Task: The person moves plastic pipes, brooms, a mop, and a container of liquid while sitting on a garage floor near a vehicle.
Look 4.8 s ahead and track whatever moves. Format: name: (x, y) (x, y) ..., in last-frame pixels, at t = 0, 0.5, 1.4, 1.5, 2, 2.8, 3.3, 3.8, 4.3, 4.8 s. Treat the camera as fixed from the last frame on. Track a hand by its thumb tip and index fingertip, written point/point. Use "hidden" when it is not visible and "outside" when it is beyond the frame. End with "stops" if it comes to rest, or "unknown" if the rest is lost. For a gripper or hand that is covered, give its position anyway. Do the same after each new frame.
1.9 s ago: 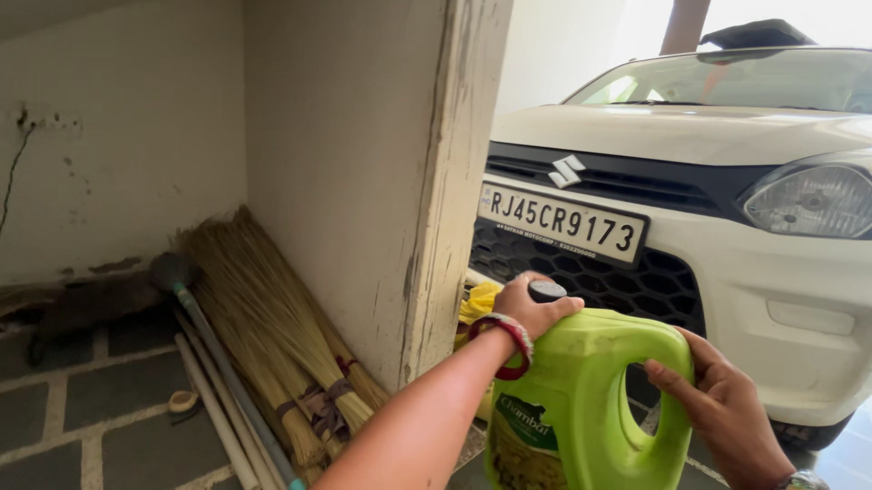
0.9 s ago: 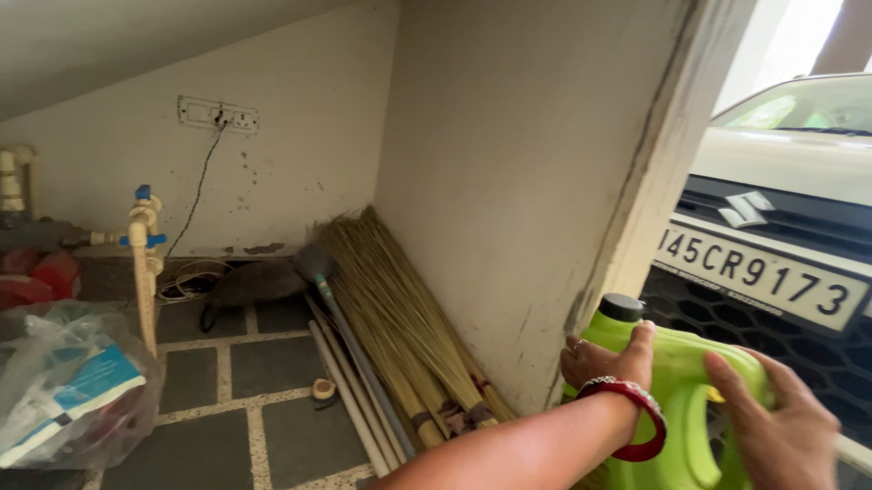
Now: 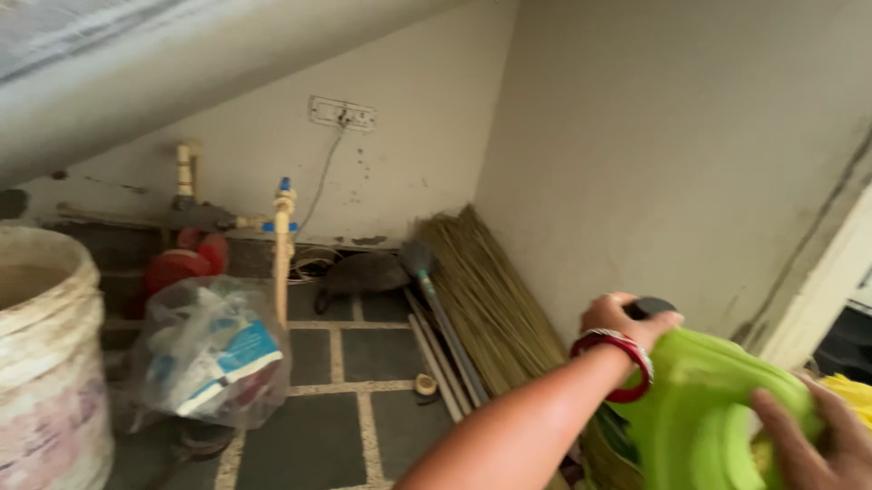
green plastic jug with black cap: (695, 415) (698, 439) (727, 443) (727, 444) (720, 439) (682, 369) (642, 314) (579, 336) (495, 347) (413, 341)
left hand: (673, 319)/(635, 306) (675, 363)/(661, 339) (692, 358)/(661, 322) (692, 369)/(672, 328) (693, 364)/(635, 321) (546, 359)/(547, 389) (506, 297)/(545, 309) (508, 322)/(507, 342) (470, 317)/(456, 333) (409, 315)/(391, 318)
right hand: (756, 407)/(779, 381) (760, 410)/(779, 410) (761, 420)/(788, 417) (784, 421)/(789, 415) (794, 406)/(793, 410) (806, 336)/(777, 340) (775, 330)/(754, 336) (661, 301)/(668, 311) (535, 305)/(550, 313) (445, 309)/(464, 314)

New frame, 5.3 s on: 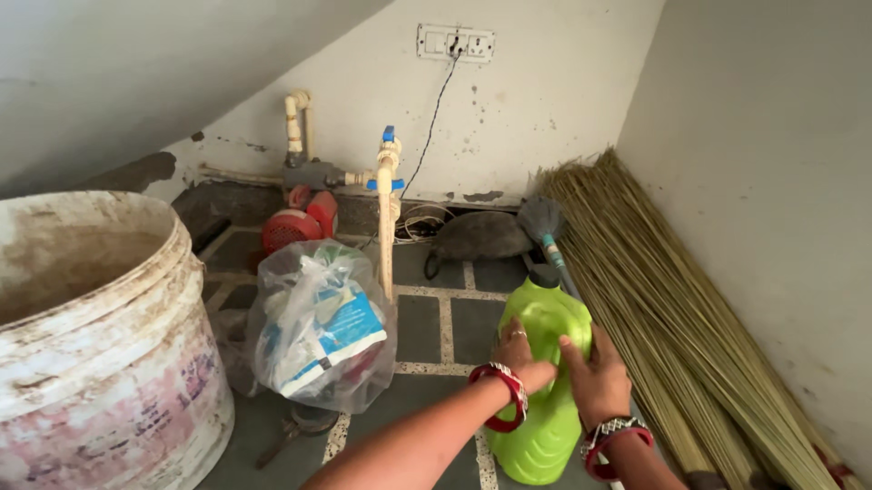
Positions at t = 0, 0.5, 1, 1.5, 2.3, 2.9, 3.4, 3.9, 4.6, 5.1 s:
green plastic jug with black cap: (541, 374) (552, 355) (536, 335) (519, 297) (507, 269) (515, 277) (518, 296) stops
left hand: (548, 372)/(508, 316) (581, 412)/(529, 330) (546, 386)/(524, 336) (519, 328)/(501, 298) (507, 300)/(499, 283) (522, 304)/(504, 291) (600, 330)/(578, 306) (785, 395)/(767, 393) outside outside
right hand: (563, 340)/(592, 328) (554, 369)/(600, 364) (535, 340)/(569, 335) (513, 301)/(548, 292) (502, 270)/(526, 269) (527, 305)/(532, 306) (607, 344)/(612, 334) (790, 411)/(802, 409) outside outside

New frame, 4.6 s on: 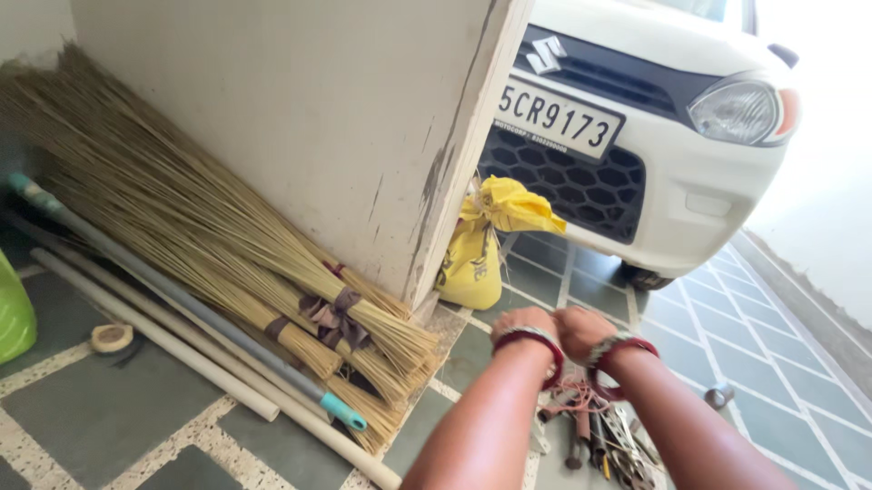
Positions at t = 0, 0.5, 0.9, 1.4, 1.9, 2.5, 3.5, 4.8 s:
left hand: (544, 322)/(537, 328) (591, 380)/(578, 361) (641, 412)/(629, 395) (699, 483)/(685, 454) (701, 489)/(690, 454) outside/(710, 478) outside outside
right hand: (550, 328)/(550, 324) (586, 355)/(580, 354) (641, 392)/(635, 395) (704, 453)/(703, 462) (728, 445)/(723, 451) outside outside outside

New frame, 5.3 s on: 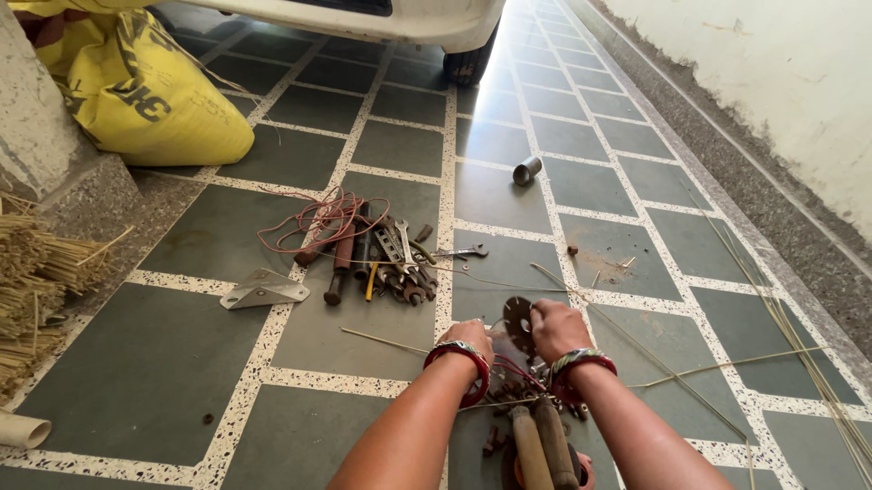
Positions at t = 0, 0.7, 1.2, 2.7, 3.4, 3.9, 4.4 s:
round metal cutting disc: (523, 324) (482, 296) (444, 300) (180, 221) outside outside outside
left hand: (488, 341)/(477, 339) (469, 302)/(453, 295) (440, 280)/(435, 281) (239, 213)/(230, 213) outside outside outside
right hand: (536, 308)/(535, 310) (509, 282)/(501, 280) (481, 278)/(475, 283) (309, 223)/(311, 206) (76, 198)/(88, 183) outside outside

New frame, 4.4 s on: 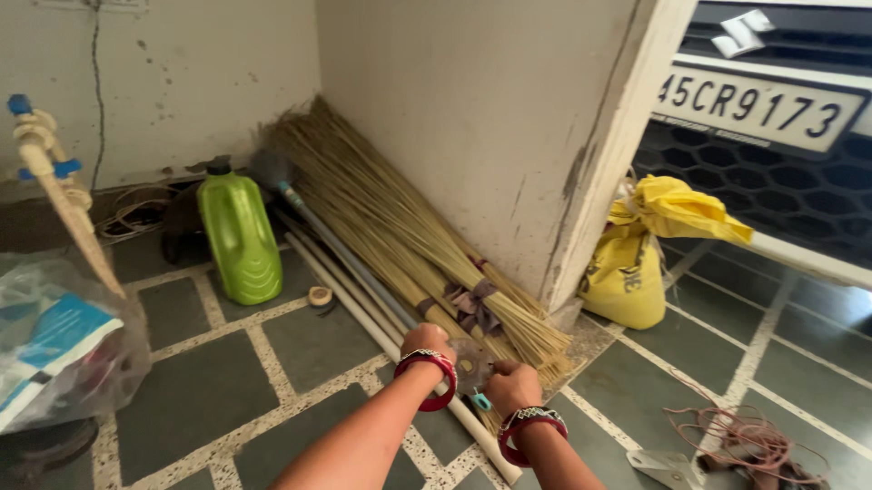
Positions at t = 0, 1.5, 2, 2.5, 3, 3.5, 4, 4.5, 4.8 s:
round metal cutting disc: (467, 365) (329, 387) (317, 386) (308, 380) (304, 382) (313, 384) (313, 381) (297, 376) (282, 360)
left hand: (443, 350)/(443, 342) (313, 389)/(312, 374) (308, 396)/(300, 376) (303, 398)/(297, 379) (299, 397)/(294, 380) (331, 408)/(324, 396) (334, 409)/(315, 382) (298, 384)/(286, 372) (290, 375)/(271, 360)
right hand: (494, 381)/(491, 368) (350, 397)/(357, 387) (336, 396)/(343, 387) (326, 393)/(334, 374) (323, 396)/(332, 375) (354, 401)/(366, 373) (347, 412)/(354, 385) (310, 404)/(320, 383) (305, 390)/(310, 366)

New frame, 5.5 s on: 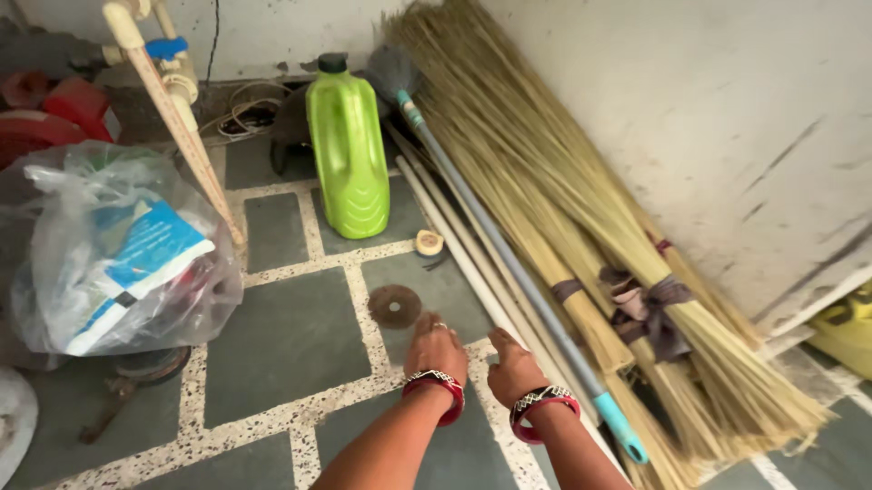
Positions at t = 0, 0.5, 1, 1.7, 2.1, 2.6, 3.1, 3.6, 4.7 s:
left hand: (448, 329)/(435, 314) (580, 334)/(570, 339) (767, 393)/(747, 398) outside outside outside outside outside outside
right hand: (497, 365)/(492, 331) (611, 370)/(597, 333) (799, 423)/(774, 372) outside outside outside outside outside outside

